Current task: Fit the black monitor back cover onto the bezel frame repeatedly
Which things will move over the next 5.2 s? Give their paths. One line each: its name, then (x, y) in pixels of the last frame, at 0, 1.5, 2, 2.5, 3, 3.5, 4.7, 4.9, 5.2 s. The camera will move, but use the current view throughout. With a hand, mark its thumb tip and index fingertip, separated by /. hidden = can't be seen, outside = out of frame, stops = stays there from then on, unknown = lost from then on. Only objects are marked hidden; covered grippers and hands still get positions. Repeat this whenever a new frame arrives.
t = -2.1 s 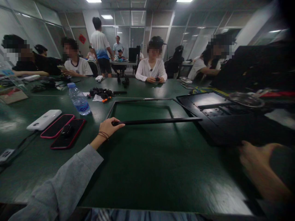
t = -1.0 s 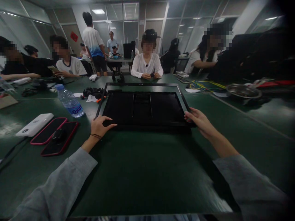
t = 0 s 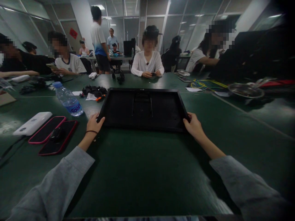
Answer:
left hand: (103, 117)/(99, 112) (105, 117)/(103, 118) (104, 116)/(100, 108) (121, 125)/(118, 112) (120, 124)/(118, 114) (120, 124)/(118, 114) (120, 124)/(118, 115) (120, 124)/(119, 115) (116, 120)/(115, 113)
right hand: (183, 119)/(185, 113) (186, 115)/(186, 111) (184, 114)/(190, 105) (168, 122)/(169, 110) (169, 121)/(168, 111) stops

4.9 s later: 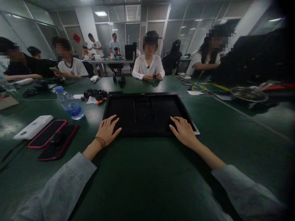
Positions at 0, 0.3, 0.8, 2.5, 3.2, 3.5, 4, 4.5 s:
black monitor bezel frame: (146, 114) (146, 114) (146, 114) hidden (239, 111) (243, 88) (174, 93) (145, 109)
black monitor back cover: (146, 114) (146, 114) (146, 114) hidden (234, 112) (230, 113) stops
left hand: (120, 128)/(119, 119) (116, 125)/(116, 117) (106, 121)/(103, 117) (103, 119)/(104, 118) (104, 120)/(105, 118) (104, 119)/(105, 118) (104, 118)/(98, 114) (107, 119)/(107, 118)
right hand: (171, 126)/(170, 117) (171, 126)/(170, 117) (193, 116)/(199, 112) unknown

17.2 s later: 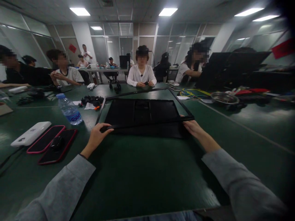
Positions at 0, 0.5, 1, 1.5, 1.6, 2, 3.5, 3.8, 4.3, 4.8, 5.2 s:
black monitor bezel frame: (144, 109) (139, 115) (139, 117) stops
left hand: (113, 129)/(110, 127) (115, 134)/(114, 131) (105, 126)/(102, 122) (105, 126)/(103, 122) (104, 125)/(102, 122) (103, 125)/(100, 122) stops

